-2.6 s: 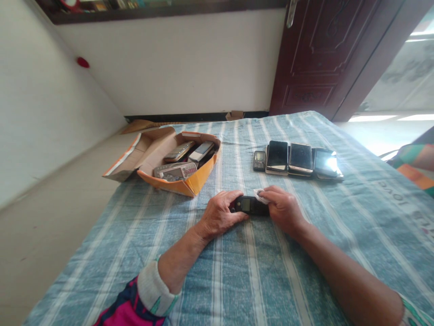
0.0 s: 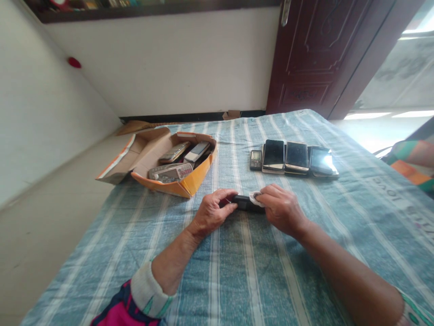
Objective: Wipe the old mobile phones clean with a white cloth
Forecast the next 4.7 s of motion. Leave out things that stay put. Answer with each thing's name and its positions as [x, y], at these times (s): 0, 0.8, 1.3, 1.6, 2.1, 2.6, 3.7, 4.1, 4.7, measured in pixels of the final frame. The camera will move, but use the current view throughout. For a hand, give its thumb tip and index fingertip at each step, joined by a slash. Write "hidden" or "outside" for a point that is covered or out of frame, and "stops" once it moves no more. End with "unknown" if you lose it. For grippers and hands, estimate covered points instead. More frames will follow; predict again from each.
black keypad mobile phone: [245, 204] [235, 205] [242, 198] [243, 200] [237, 200] [233, 202] [244, 200] stops
white cloth: [256, 198] [243, 204] [266, 188] [254, 189] [248, 193] [241, 198] [261, 191] [264, 189] [250, 196]
left hand: [236, 205]/[239, 195] [241, 209]/[242, 203] [234, 198]/[235, 198] [238, 202]/[237, 199] [239, 202]/[239, 201] stops
right hand: [268, 197]/[257, 206] [249, 209]/[246, 213] [273, 189]/[260, 191] [262, 194]/[251, 194] [253, 198]/[248, 202] [247, 205]/[243, 206] [264, 195]/[257, 193] [272, 196]/[259, 194] [256, 199]/[248, 197]

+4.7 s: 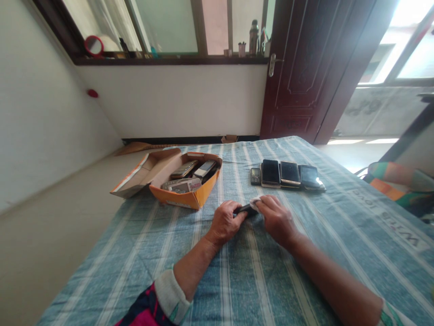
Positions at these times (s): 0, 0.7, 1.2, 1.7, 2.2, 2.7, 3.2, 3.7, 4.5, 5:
white cloth: [255, 204] [252, 204] [246, 207] [260, 202] [267, 211] [256, 204] [249, 205] [266, 211] [269, 213] [265, 205]
right hand: [260, 206]/[253, 206] [257, 206]/[252, 210] [251, 212]/[250, 219] [266, 203]/[255, 201] [270, 204]/[259, 203] [261, 205]/[253, 204] [255, 208]/[248, 210] [268, 203]/[257, 201] [271, 206]/[262, 200] [269, 200]/[259, 192]

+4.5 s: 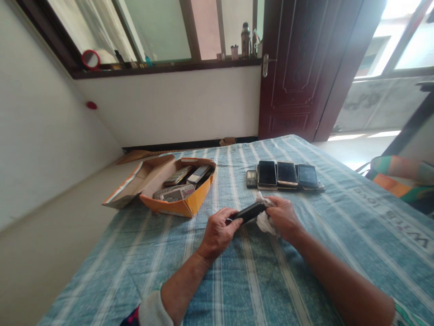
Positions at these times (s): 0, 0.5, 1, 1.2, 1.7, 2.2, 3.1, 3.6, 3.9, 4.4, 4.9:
black keypad mobile phone: [248, 214] [246, 212] [238, 215] [240, 213] [236, 216] [241, 211] [236, 212] [233, 212] [234, 213] [233, 216] [233, 218]
white cloth: [265, 219] [259, 211] [242, 205] [248, 201] [241, 205] [253, 224] [248, 219] [247, 218] [249, 219] [251, 216] [251, 221]
left hand: [240, 219]/[242, 216] [243, 219]/[244, 214] [243, 216]/[243, 214] [243, 216]/[243, 212] [242, 215]/[241, 217] [243, 214]/[241, 210] [241, 215]/[241, 209] [239, 214]/[240, 206] [238, 212]/[237, 207] [228, 217]/[229, 218] [225, 224]/[227, 225]
right hand: [267, 211]/[257, 205] [263, 205]/[253, 197] [249, 215]/[240, 207] [255, 210]/[244, 203] [248, 215]/[238, 207] [256, 211]/[243, 206] [251, 217]/[240, 205] [250, 215]/[238, 204] [251, 215]/[241, 207] [256, 219]/[246, 211] [256, 217]/[245, 211]

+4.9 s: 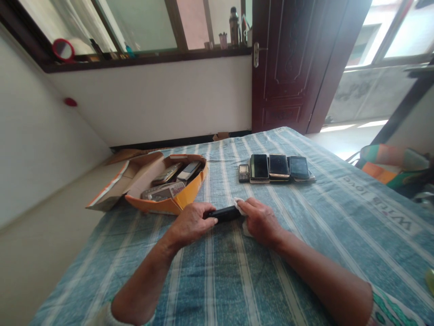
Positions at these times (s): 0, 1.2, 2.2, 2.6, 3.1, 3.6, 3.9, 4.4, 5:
black keypad mobile phone: [224, 215] [221, 216] [232, 214] [233, 214] [230, 216] [226, 217] [232, 216] [233, 210] [226, 209]
white cloth: [243, 216] [229, 211] [247, 211] [249, 213] [240, 211] [234, 214] [247, 219] [249, 218] [238, 215]
left hand: [216, 221]/[218, 222] [226, 220]/[228, 223] [226, 221]/[229, 221] [226, 222]/[229, 220] [228, 221]/[230, 223] [230, 220]/[229, 225] [230, 219]/[232, 221] [232, 214]/[233, 210] [233, 213]/[236, 204]
right hand: [248, 212]/[237, 206] [233, 217]/[233, 220] [252, 206]/[241, 205] [253, 206]/[243, 207] [246, 209]/[234, 207] [240, 213]/[233, 213] [250, 211]/[241, 216] [251, 214]/[241, 210] [244, 209]/[230, 197]

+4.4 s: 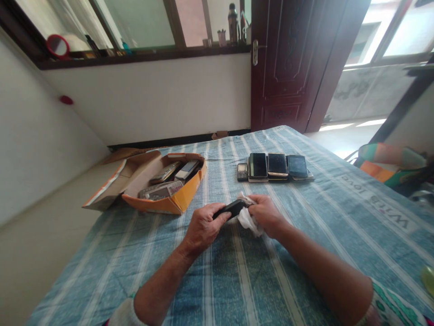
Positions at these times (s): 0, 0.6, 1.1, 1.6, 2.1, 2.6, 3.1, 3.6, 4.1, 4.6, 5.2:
black keypad mobile phone: [231, 209] [224, 208] [227, 207] [221, 209] [227, 207] [227, 211] [228, 206] [224, 210] [221, 212] [217, 212] [216, 213]
white cloth: [248, 217] [236, 215] [240, 209] [229, 199] [238, 204] [234, 207] [239, 233] [236, 220] [237, 223] [225, 204] [222, 206]
left hand: [230, 214]/[232, 210] [231, 213]/[234, 203] [232, 213]/[233, 207] [231, 210]/[232, 209] [232, 212]/[232, 207] [233, 215]/[234, 213] [231, 211]/[232, 205] [231, 216]/[233, 205] [227, 216]/[228, 212] [229, 214]/[228, 214] [227, 213]/[226, 217]
right hand: [250, 213]/[239, 209] [242, 208]/[228, 197] [244, 205]/[234, 195] [232, 213]/[223, 201] [241, 205]/[230, 194] [240, 208]/[230, 205] [241, 218]/[229, 216] [240, 212]/[229, 197] [240, 216]/[231, 206] [231, 217]/[222, 207] [230, 218]/[220, 207]

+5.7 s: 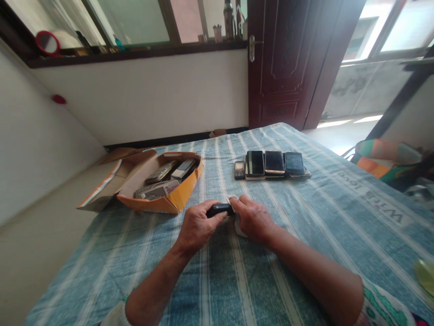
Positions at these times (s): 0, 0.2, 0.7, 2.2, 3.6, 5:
black keypad mobile phone: [220, 209] [221, 209] [221, 202] [225, 203] [226, 212] [224, 217]
white cloth: [237, 218] [238, 218] [243, 225] [245, 222] [241, 213] [231, 213]
left hand: [226, 213]/[226, 207] [225, 213]/[224, 206] [222, 206]/[218, 199] [225, 209]/[225, 205] [222, 224]/[223, 215] [227, 227]/[226, 217]
right hand: [239, 211]/[229, 203] [240, 209]/[231, 205] [246, 210]/[238, 212] [245, 206]/[239, 210] [245, 205]/[233, 199] [237, 218]/[235, 222]

